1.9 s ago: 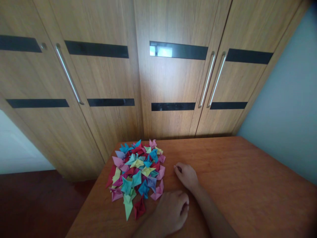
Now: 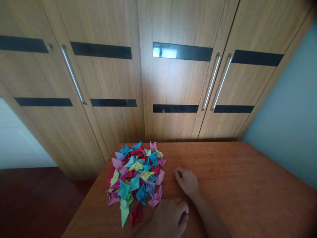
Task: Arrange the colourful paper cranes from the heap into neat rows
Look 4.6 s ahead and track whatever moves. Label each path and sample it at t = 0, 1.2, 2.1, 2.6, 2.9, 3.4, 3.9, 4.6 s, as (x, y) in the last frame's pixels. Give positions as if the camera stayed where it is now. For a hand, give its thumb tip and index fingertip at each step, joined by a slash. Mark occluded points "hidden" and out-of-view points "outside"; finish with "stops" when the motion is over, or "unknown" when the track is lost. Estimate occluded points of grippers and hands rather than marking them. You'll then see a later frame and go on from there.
red paper crane: (136, 214) hidden hidden (172, 144) (171, 145) hidden hidden hidden

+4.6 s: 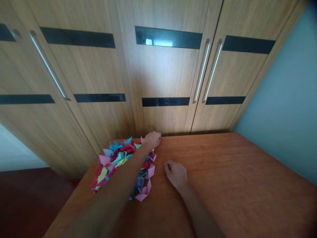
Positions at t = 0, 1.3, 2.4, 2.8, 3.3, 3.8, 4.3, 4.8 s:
pink paper crane: (145, 192) (145, 192) (145, 192) (148, 190) (155, 179) (161, 140) (163, 140) (164, 139)
left hand: (160, 140)/(160, 140) (114, 192)/(120, 184) (138, 204)/(143, 201) (136, 198)/(144, 197) (149, 186)/(154, 186) (160, 143)/(161, 145) (166, 138)/(167, 141) (167, 140)/(166, 142)
right hand: (167, 164)/(167, 168) (153, 146)/(152, 143) (158, 169)/(154, 168) (152, 175)/(151, 179) (157, 170)/(159, 175) (166, 158)/(164, 161) (164, 162)/(162, 164) (164, 163)/(162, 165)

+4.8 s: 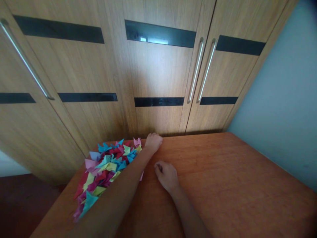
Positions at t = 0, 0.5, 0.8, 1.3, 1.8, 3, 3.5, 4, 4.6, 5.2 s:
light blue paper crane: (110, 195) (110, 195) (110, 195) (110, 195) (110, 195) (110, 195) (111, 193) (135, 189) (159, 154) (169, 138)
left hand: (161, 142)/(160, 144) (158, 138)/(157, 140) (162, 141)/(160, 141) (160, 141)/(160, 144) (160, 140)/(160, 142) (95, 228)/(96, 210) (102, 211)/(113, 205) (125, 198)/(130, 191) (155, 159)/(159, 157) (169, 139)/(168, 141)
right hand: (158, 167)/(155, 169) (157, 166)/(155, 169) (157, 166)/(155, 169) (157, 166)/(155, 169) (157, 167)/(155, 169) (154, 176)/(152, 179) (155, 175)/(153, 178) (150, 172)/(144, 174) (166, 154)/(162, 158) (161, 163)/(157, 164)

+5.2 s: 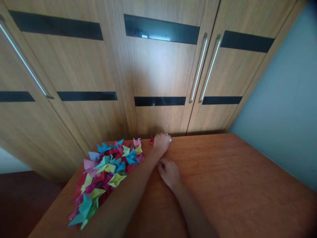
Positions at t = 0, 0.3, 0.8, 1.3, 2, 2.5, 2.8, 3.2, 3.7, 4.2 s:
left hand: (169, 140)/(169, 141) (167, 140)/(167, 142) (162, 136)/(161, 137) (162, 143)/(161, 143) (163, 141)/(162, 142) (166, 142)/(167, 143) (168, 141)/(168, 143) (164, 139)/(164, 140) (162, 142)/(162, 143) (162, 142)/(162, 144)

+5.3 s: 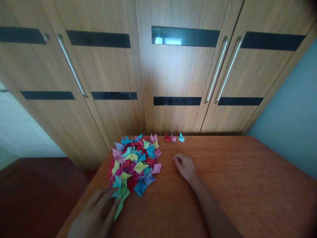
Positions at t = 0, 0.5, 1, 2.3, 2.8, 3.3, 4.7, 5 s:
light green paper crane: (125, 192) (127, 192) (126, 184) hidden (190, 138) (188, 138) stops
red paper crane: (133, 180) (133, 180) (133, 180) hidden hidden hidden (134, 174) (159, 167)
left hand: (117, 200)/(118, 192) (125, 201)/(125, 193) (127, 197)/(124, 190) unknown
right hand: (177, 159)/(174, 161) (176, 160)/(174, 162) (176, 159)/(173, 162) (184, 153)/(181, 153) (184, 154)/(180, 154) (183, 154)/(180, 156) (180, 158)/(177, 159) (177, 157)/(173, 155)

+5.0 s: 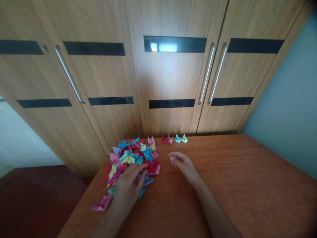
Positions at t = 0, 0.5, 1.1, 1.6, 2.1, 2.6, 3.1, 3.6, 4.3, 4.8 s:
red paper crane: (153, 167) (169, 156) (192, 139) (188, 138) (188, 137) (185, 136) stops
left hand: (145, 172)/(148, 167) (159, 168)/(163, 161) (179, 210)/(184, 208) (181, 213)/(183, 213) (181, 214)/(184, 212) (182, 215)/(184, 213) (182, 214)/(184, 213) (181, 213)/(183, 213) (183, 216)/(184, 213) (183, 216)/(183, 214)
right hand: (172, 158)/(169, 156) (175, 157)/(174, 157) (194, 142)/(197, 144) (190, 141)/(194, 142) (191, 141)/(195, 142) (183, 140)/(184, 138) (170, 141)/(170, 141) (172, 142)/(172, 142) stops

